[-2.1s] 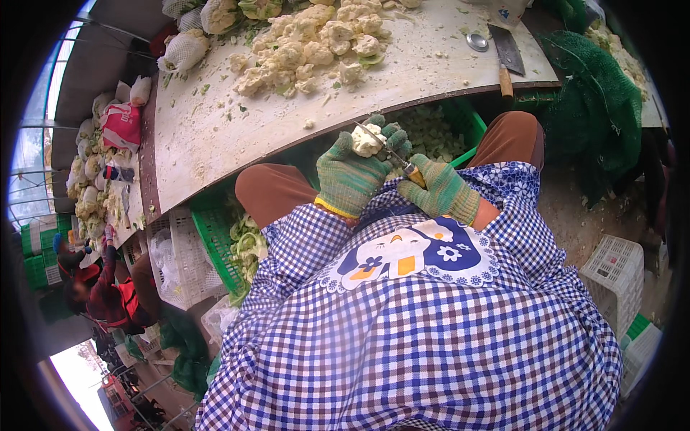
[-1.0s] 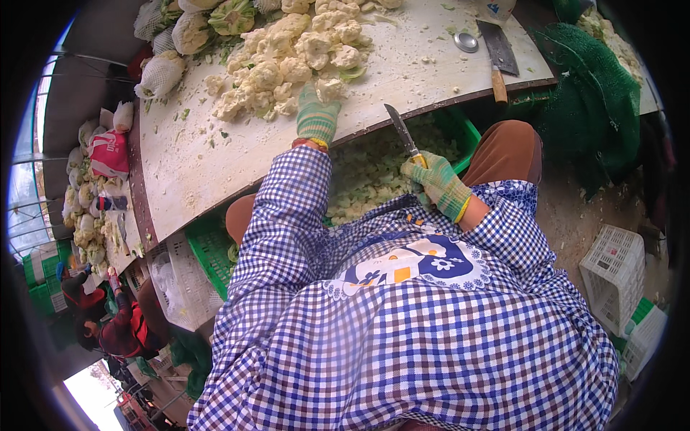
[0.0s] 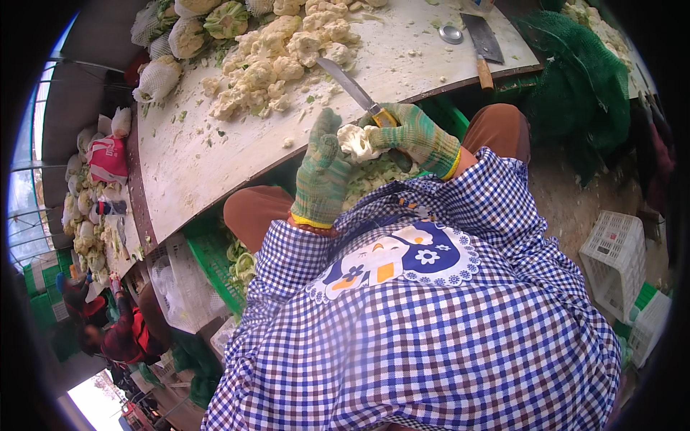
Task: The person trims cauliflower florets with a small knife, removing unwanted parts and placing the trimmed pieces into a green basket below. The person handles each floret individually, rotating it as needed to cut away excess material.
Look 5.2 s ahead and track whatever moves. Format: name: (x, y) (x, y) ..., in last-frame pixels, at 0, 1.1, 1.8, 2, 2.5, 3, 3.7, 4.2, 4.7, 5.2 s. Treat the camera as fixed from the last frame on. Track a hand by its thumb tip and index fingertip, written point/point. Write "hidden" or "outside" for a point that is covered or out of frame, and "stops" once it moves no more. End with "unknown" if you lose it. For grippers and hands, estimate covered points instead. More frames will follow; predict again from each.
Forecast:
small yellow-handled knife: (359, 95) (366, 161) (375, 125) (384, 116) (384, 180) (368, 163) (384, 149) (371, 142) (368, 158) (362, 159)
cauliflower floret with stem: (357, 142) (336, 151) (354, 155) (355, 154) (347, 154) (354, 161) hidden hidden hidden hidden
small white cauliflower floret: (279, 103) (279, 103) (279, 103) (279, 103) (279, 103) (279, 103) (274, 108) (356, 143) (344, 146) (348, 152)
left hand: (330, 142)/(341, 118) (321, 147)/(344, 141) (354, 161)/(355, 135) (353, 166)/(356, 134) (341, 166)/(349, 145) (349, 184)/(359, 160) (279, 109)/(263, 107) (360, 145)/(354, 134) (350, 151)/(346, 138) (345, 159)/(350, 145)
right hand: (366, 135)/(362, 127) (368, 187)/(374, 185) (373, 164)/(374, 159) (376, 161)/(380, 155) (389, 202)/(395, 184) (377, 198)/(384, 192) (386, 176)/(394, 178) (373, 170)/(379, 169) (373, 193)/(384, 177) (366, 192)/(369, 188)

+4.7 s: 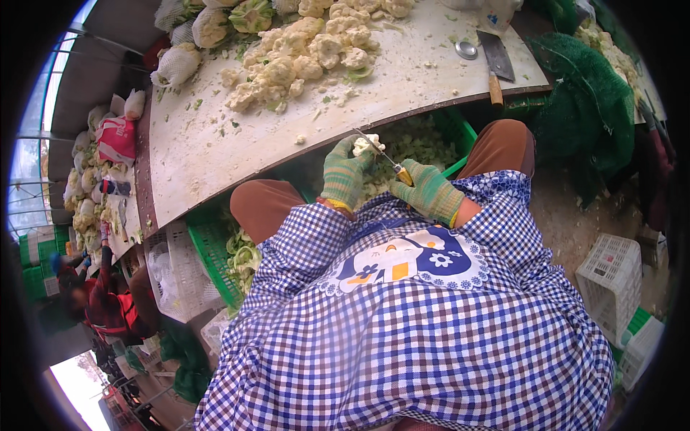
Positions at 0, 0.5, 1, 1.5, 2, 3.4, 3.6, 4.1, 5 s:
small yellow-handled knife: (388, 158) (382, 159) (397, 143) (395, 147) (396, 147) (395, 134) (398, 117) (392, 123) (364, 151)
small oblong cauliflower floret: (296, 87) (296, 87) (296, 87) (296, 87) (296, 87) (296, 87) (296, 87) (293, 85) (322, 127)
left hand: (372, 151)/(368, 138) (368, 156)/(372, 144) (298, 127)/(281, 116) (308, 126)/(301, 121) (261, 134)/(260, 132) (318, 135)/(309, 120) (296, 128)/(283, 118) (301, 91)/(288, 87) (329, 140)/(316, 121)
right hand: (391, 191)/(401, 178) (384, 189)/(387, 186) (395, 171)/(403, 173) (393, 175)/(400, 176) (400, 177)/(407, 181) (395, 159)/(404, 162) (400, 151)/(407, 150) (393, 153)/(403, 147) (369, 190)/(381, 175)

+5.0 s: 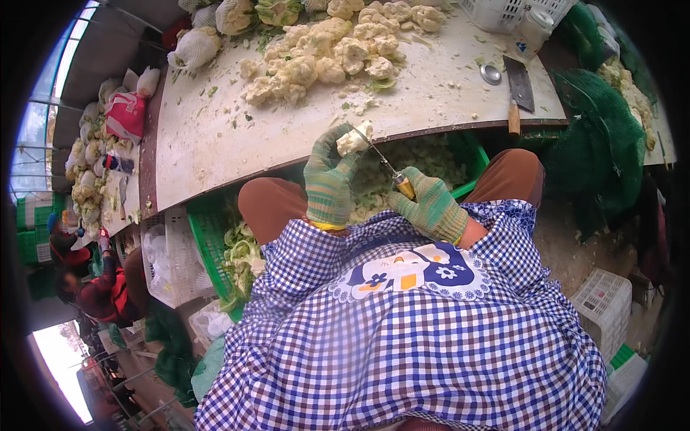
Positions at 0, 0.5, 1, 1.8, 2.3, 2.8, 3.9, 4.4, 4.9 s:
small yellow-handled knife: (387, 165) (391, 178) (403, 162) (404, 159) (416, 145) (426, 138) (334, 114) (211, 210) (253, 183)
small oblong cauliflower floret: (355, 139) (368, 157) (363, 161) (362, 166) (393, 174) hidden hidden hidden hidden
cream cauliflower floret cluster: (258, 92) (258, 92) (258, 92) (258, 92) (258, 92) (258, 92) (319, 151) (208, 239) (288, 191)
left hand: (357, 151)/(346, 130) (366, 164)/(362, 146) (353, 157)/(371, 152) (354, 161)/(370, 154) (374, 174)/(379, 156) (296, 120)/(278, 113) (330, 171)/(287, 135) (192, 271)/(177, 247) (279, 218)/(260, 179)
right hand: (389, 201)/(400, 188) (387, 209)/(398, 196) (399, 194)/(398, 198) (399, 201)/(402, 194) (404, 178)/(405, 172) (416, 168)/(418, 165) (326, 153)/(323, 148) (234, 228)/(231, 211) (271, 219)/(273, 185)

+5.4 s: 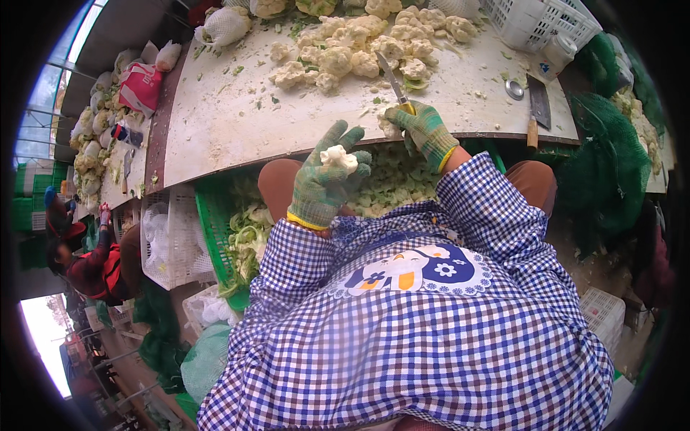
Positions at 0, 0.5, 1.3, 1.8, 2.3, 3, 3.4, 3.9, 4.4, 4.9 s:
small yellow-handled knife: (397, 87) (404, 82) (399, 160) (413, 170) (426, 173) (425, 170) (448, 147) (434, 152) (430, 172) (439, 156)
cream cauliflower floret cluster: (339, 161) (332, 149) (366, 142) (390, 139) (389, 157) (395, 174) hidden hidden hidden hidden
round cauliflower floret: (389, 124) (393, 111) (405, 110) (405, 110) (405, 110) (405, 110) (404, 111) (417, 125) (426, 145) (426, 149)
left hand: (341, 169)/(345, 125) (314, 144)/(327, 119) (372, 148)/(356, 109) (383, 141)/(389, 106) (388, 150)/(398, 125) (401, 171)/(405, 138) (403, 120)/(394, 92) (416, 129)/(414, 116) (423, 152)/(424, 139) (413, 152)/(417, 134)
right hand: (387, 116)/(388, 119) (393, 99)/(404, 93) (399, 196)/(405, 192) (405, 195)/(407, 194) (429, 203)/(433, 193) (427, 189)/(423, 199) (443, 169)/(440, 177) (431, 176)/(439, 174) (427, 194)/(436, 189) (433, 181)/(433, 186)

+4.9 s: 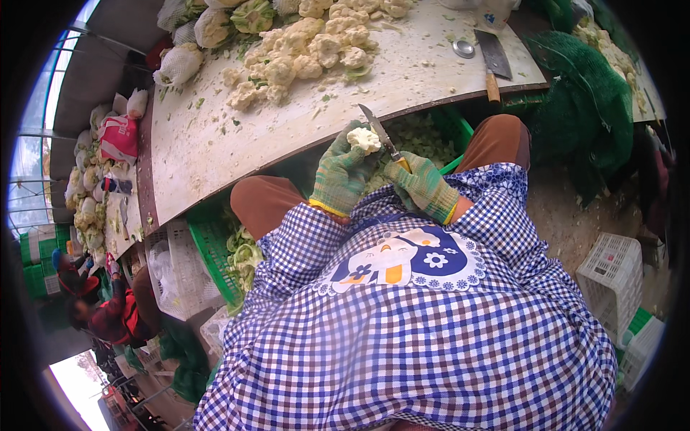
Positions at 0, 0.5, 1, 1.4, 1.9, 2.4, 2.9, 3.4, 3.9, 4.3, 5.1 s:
small yellow-handled knife: (387, 141) (377, 152) (376, 157) (372, 156) (371, 160) (371, 161) (373, 162) (390, 142) (397, 151) (319, 70) (342, 56)
round cauliflower floret: (363, 140) (357, 138) (344, 135) (343, 134) (347, 139) (356, 146) (361, 154) hidden hidden hidden hidden
large cauliflower floret: (244, 96) (244, 96) (244, 96) (244, 96) (244, 96) (244, 96) (244, 96) (244, 96) (248, 97) (282, 91) (298, 99)
left hand: (355, 145)/(360, 125) (336, 134)/(357, 125) (336, 136)/(337, 116) (332, 139)/(339, 109) (338, 140)/(347, 113) (338, 146)/(352, 125) (353, 162)/(365, 138) (273, 121)/(254, 111) (257, 101)/(236, 102) (289, 107)/(266, 91) (297, 104)/(298, 88)
right hand: (385, 169)/(389, 174) (375, 183)/(386, 175) (374, 186)/(385, 178) (376, 189)/(384, 181) (373, 192)/(384, 180) (378, 182)/(380, 194) (378, 180)/(384, 190) (393, 165)/(398, 175) (394, 172)/(402, 179) (316, 99)/(324, 99) (331, 73)/(327, 80)

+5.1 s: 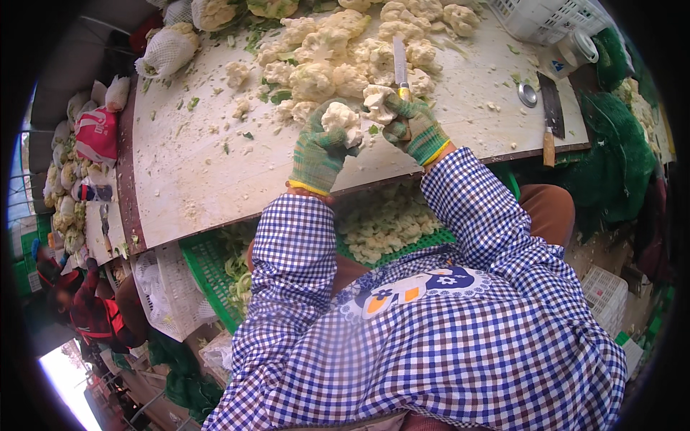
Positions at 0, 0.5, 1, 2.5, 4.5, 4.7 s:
small yellow-handled knife: (401, 73) (399, 77) (408, 119) (443, 230) (447, 238) (441, 234)
large cauliflower floret: (342, 122) (331, 107) (389, 179) (416, 213) (427, 235) (431, 243)
left hand: (339, 128)/(336, 103) (322, 114)/(329, 96) (377, 164)/(385, 144) (419, 217)/(388, 180) (409, 229)/(419, 206) (412, 238)/(424, 214)
right hand: (387, 94)/(375, 98) (386, 105)/(399, 85) (407, 174)/(407, 155) (446, 270)/(454, 250) (453, 264)/(461, 246) (449, 265)/(452, 253)

